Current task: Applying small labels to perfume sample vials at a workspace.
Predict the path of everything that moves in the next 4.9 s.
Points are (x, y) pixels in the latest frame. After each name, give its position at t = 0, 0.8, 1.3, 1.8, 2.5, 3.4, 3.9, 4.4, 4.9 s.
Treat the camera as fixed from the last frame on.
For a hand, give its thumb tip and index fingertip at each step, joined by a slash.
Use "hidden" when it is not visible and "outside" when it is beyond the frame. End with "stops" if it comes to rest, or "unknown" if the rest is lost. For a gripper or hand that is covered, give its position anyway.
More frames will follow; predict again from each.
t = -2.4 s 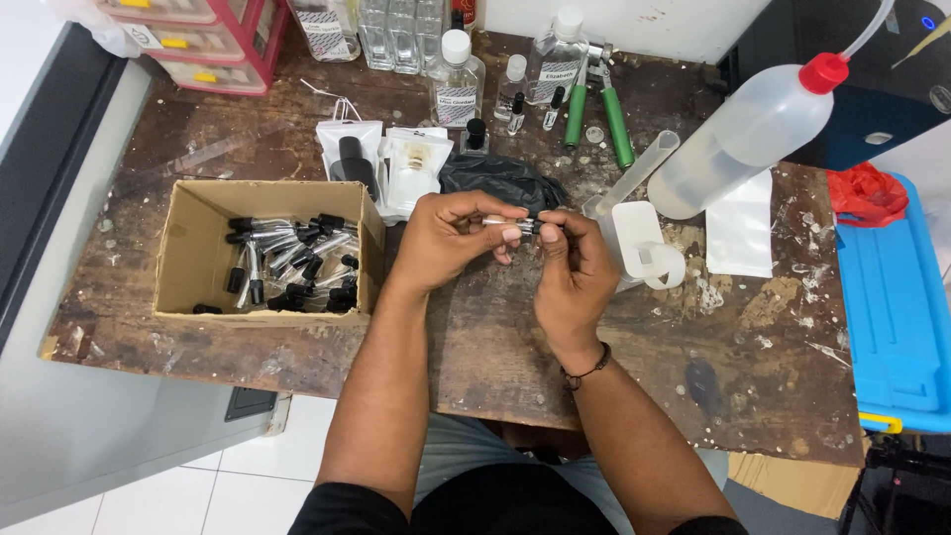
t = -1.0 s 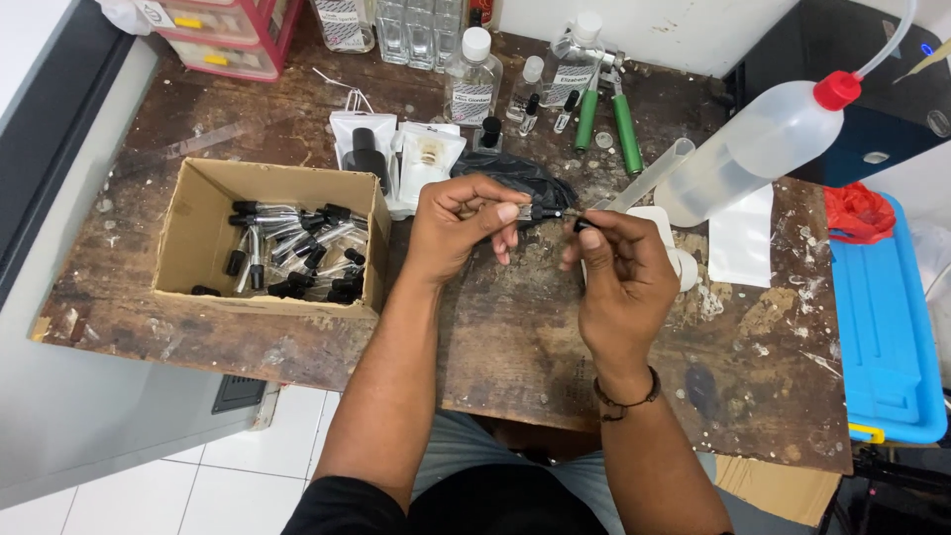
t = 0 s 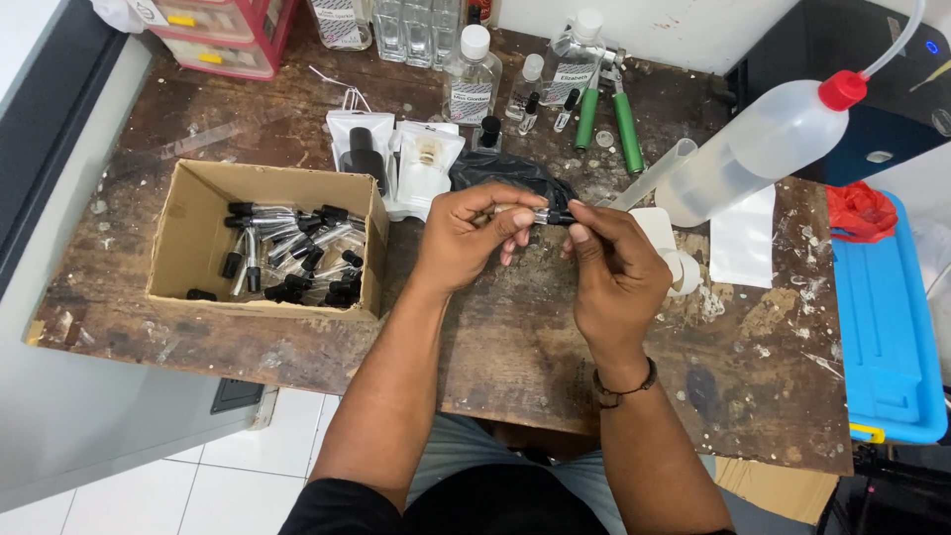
clear glass sample vial: (528, 217) (506, 189) (505, 180) (506, 184) (531, 192) (541, 199) (551, 219) (575, 276) (526, 209)
black vial cap: (560, 217) (530, 176) (514, 151) (515, 153) (538, 163) (549, 168) (553, 186) (584, 245) (513, 171)
left hand: (531, 215)/(538, 202) (493, 175)/(523, 152) (498, 182)/(503, 131) (497, 181)/(507, 136) (524, 200)/(528, 150) (534, 208)/(542, 151) (547, 221)/(553, 152) (568, 282)/(590, 217) (528, 229)/(522, 136)
right hand: (580, 223)/(575, 205) (599, 275)/(565, 319) outside/(436, 482) (508, 510)/(502, 498) (546, 482)/(557, 491) (573, 459)/(616, 466) (610, 369)/(582, 388) (602, 266)/(569, 260) (717, 296)/(587, 242)

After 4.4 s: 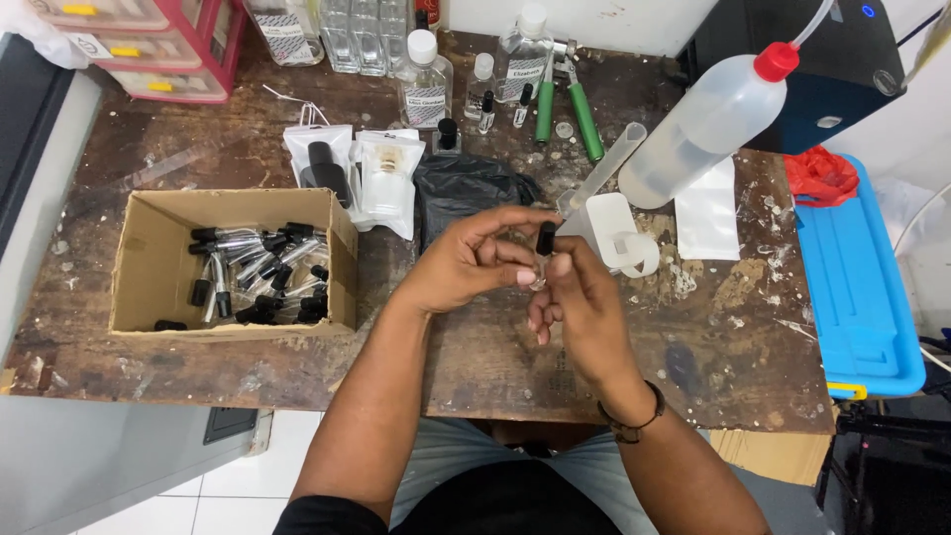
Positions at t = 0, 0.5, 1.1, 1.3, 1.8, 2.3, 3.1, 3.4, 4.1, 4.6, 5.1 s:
clear glass sample vial: (539, 269) (482, 208) (473, 202) (477, 207) (521, 259) (524, 260) (495, 223) hidden hidden hidden hidden
black vial cap: (545, 238) (466, 172) (453, 162) (460, 167) (517, 225) (524, 223) (501, 194) (471, 223) (525, 272) (547, 294) (550, 293)
left hand: (534, 276)/(548, 209) (486, 227)/(471, 136) (468, 213)/(449, 132) (475, 216)/(456, 135) (517, 238)/(529, 195) (401, 175)/(487, 237) (492, 191)/(514, 183) (507, 202)/(469, 244) (541, 272)/(578, 228) (566, 257)/(594, 228) (560, 261)/(570, 225)
right hand: (563, 257)/(534, 254) (673, 275)/(545, 235) (612, 290)/(593, 330) (573, 302)/(570, 335) (532, 273)/(509, 260) (535, 269)/(511, 261) (561, 327)/(539, 346) (549, 334)/(537, 326) (524, 292)/(533, 260) (524, 293)/(543, 269) (532, 294)/(543, 284)

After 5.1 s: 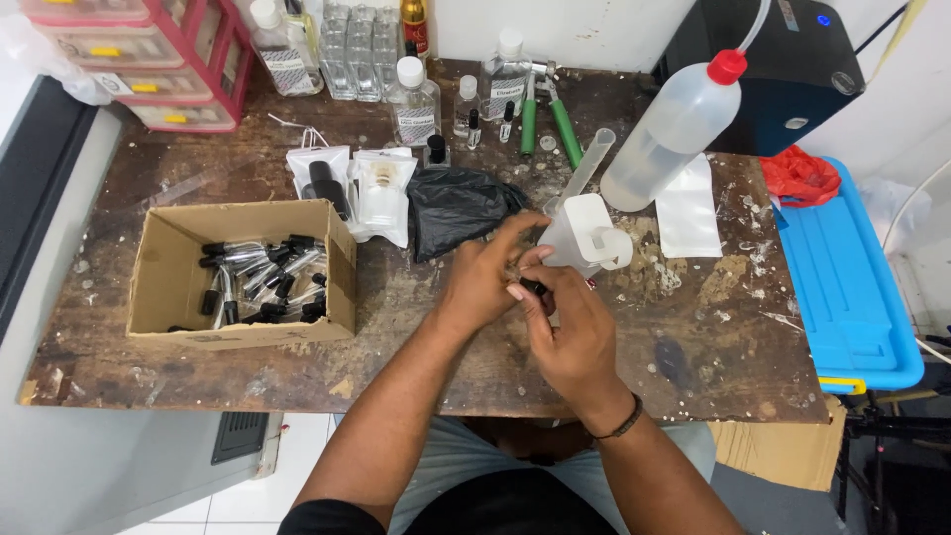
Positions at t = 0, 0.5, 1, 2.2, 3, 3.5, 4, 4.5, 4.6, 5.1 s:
clear glass sample vial: hidden (541, 273) (537, 273) (540, 296) (515, 262) (521, 269) hidden hidden hidden hidden
black vial cap: (532, 287) (586, 276) (581, 275) (582, 280) (514, 222) (528, 243) (561, 262) stops
left hand: (543, 259)/(549, 224) (465, 212)/(538, 188) (429, 204)/(533, 176) (513, 265)/(529, 279) (516, 267)/(530, 201) (526, 263)/(546, 232) (587, 276)/(607, 237) stops
right hand: (514, 286)/(523, 276) (574, 279)/(576, 264) (570, 278)/(570, 265) (578, 278)/(573, 280) (544, 343)/(548, 361) (624, 268)/(621, 263) (608, 230)/(609, 225) (628, 253)/(626, 231) (618, 257)/(620, 234) (613, 259)/(612, 245)

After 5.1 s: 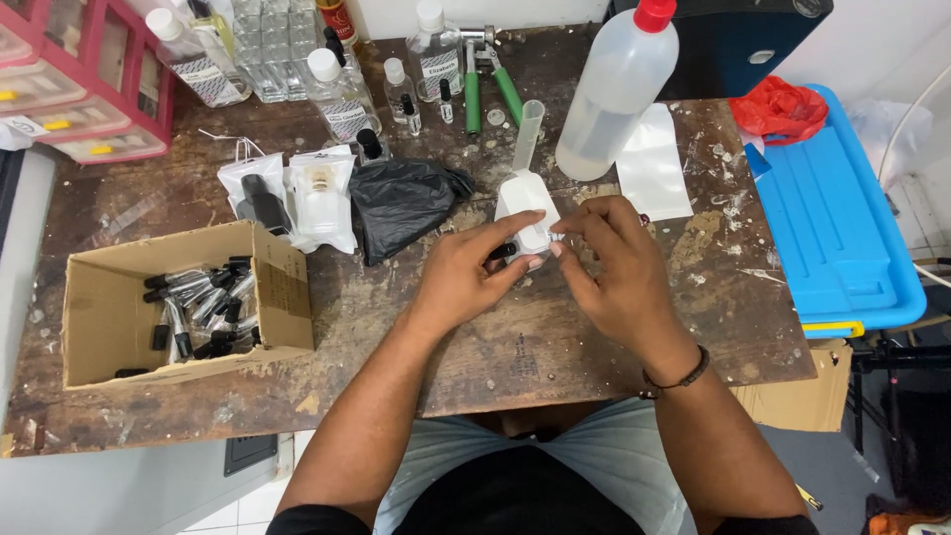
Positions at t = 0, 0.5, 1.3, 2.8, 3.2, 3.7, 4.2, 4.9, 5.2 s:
black vial cap: (502, 251) (503, 252) (505, 253) (492, 240) (465, 240) (434, 248) (423, 235) (423, 261) (423, 257)
small white printed label: (554, 236) (555, 238) hidden hidden (552, 253) (514, 251) (478, 250) (485, 277) (487, 262)
curled white label backing strip: (538, 238) (537, 240) (541, 238) (613, 205) (579, 225) (495, 248) (471, 227) (480, 277) (482, 266)
left hand: (535, 262)/(543, 218) (537, 258)/(545, 217) (537, 256)/(544, 218) (528, 264)/(501, 180) (514, 262)/(480, 189) (491, 255)/(484, 248) (475, 241)/(466, 234) (480, 279)/(476, 264) (481, 276)/(475, 267)
right hand: (558, 242)/(555, 227) (560, 251)/(556, 232) (570, 254)/(568, 242) (610, 214)/(642, 191) (584, 242)/(605, 207) (499, 246)/(494, 225) (495, 253)/(490, 229) (498, 269)/(481, 263) (514, 264)/(506, 247)

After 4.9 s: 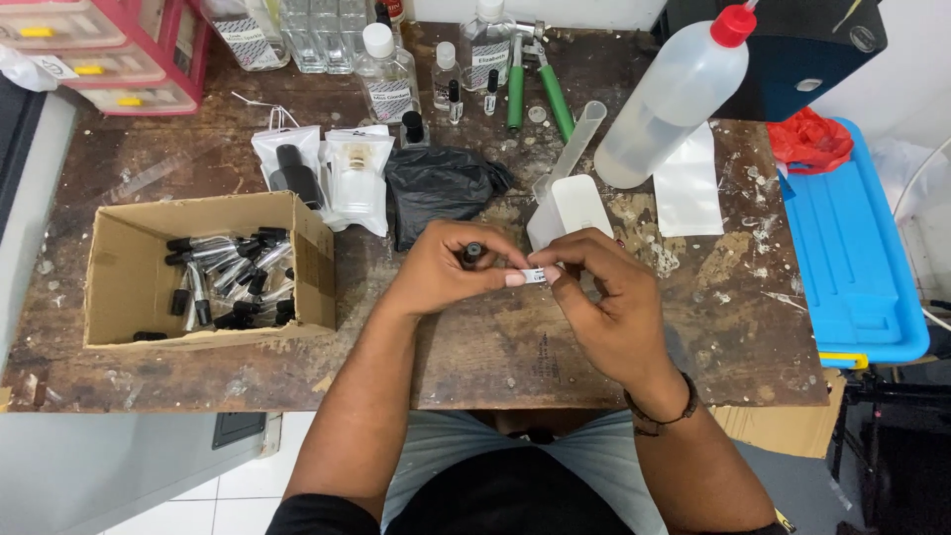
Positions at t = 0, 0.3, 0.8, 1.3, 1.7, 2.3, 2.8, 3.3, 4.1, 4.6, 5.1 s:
clear glass sample vial: hidden hidden hidden hidden hidden hidden hidden hidden hidden (476, 223) (507, 217)
black vial cap: (471, 253) (470, 249) (469, 255) (476, 259) (482, 259) (480, 260) (475, 240) (481, 259) (473, 253) (468, 189) (469, 204)
small white printed label: (535, 275) (539, 261) (529, 266) (530, 272) (533, 271) (545, 269) (580, 262) (549, 268) (540, 260) (548, 251) (527, 237)
curled white label backing strip: (529, 275) (533, 264) (525, 271) (518, 284) (522, 289) (527, 275) (511, 284) (518, 295) stops
left hand: (526, 277)/(525, 261) (527, 273)/(523, 264) (526, 274)/(524, 266) (531, 275)/(529, 270) (532, 276)/(530, 270) (521, 284)/(519, 277) (508, 268)/(509, 252) (531, 294)/(539, 262) (526, 287)/(530, 253) (467, 206)/(496, 183) (488, 220)/(483, 191)
right hand: (550, 268)/(535, 261) (568, 265)/(565, 247) (531, 273)/(539, 267) (537, 274)/(538, 267) (541, 271)/(539, 267) (573, 262)/(565, 264) (608, 258)/(599, 263) (564, 265)/(565, 267) (550, 264)/(554, 252) (564, 264)/(564, 254) (544, 265)/(537, 242)

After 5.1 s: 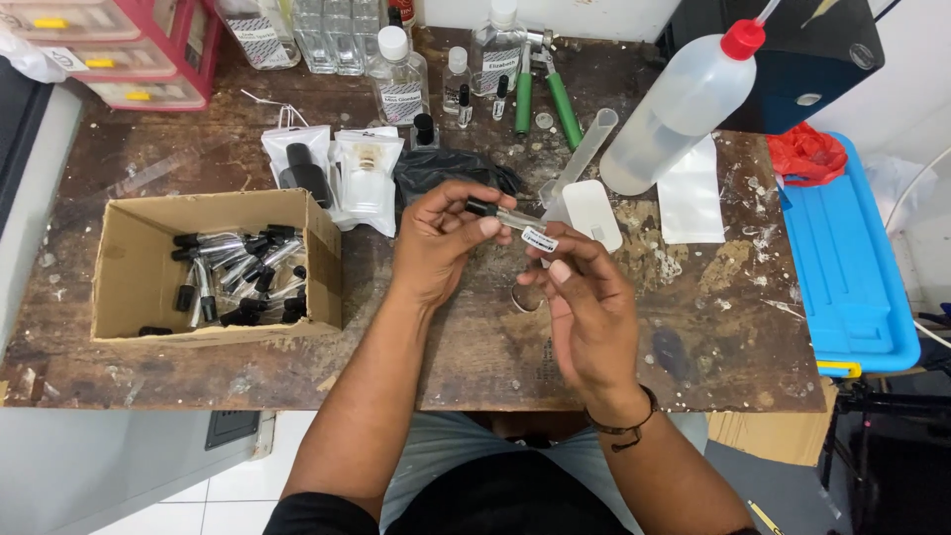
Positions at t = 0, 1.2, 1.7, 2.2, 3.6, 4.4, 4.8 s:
clear glass sample vial: (519, 220) (524, 232) (524, 232) (518, 232) (519, 234) (497, 231) (500, 234)
black vial cap: (481, 207) (486, 228) (484, 227) (479, 225) (481, 229) (461, 224) (460, 223)
small white printed label: (539, 239) (527, 239) (526, 241) (521, 238) (516, 237) (503, 234) (503, 236)
left hand: (500, 223)/(495, 194) (517, 240)/(510, 221) (515, 233)/(502, 217) (508, 234)/(492, 211) (509, 236)/(486, 208) (488, 213)/(471, 202) (491, 215)/(472, 204)
right hand: (556, 267)/(549, 245) (542, 250)/(541, 246) (535, 255)/(536, 246) (542, 259)/(546, 235) (534, 238)/(540, 219) (513, 238)/(517, 228) (497, 241)/(507, 226)

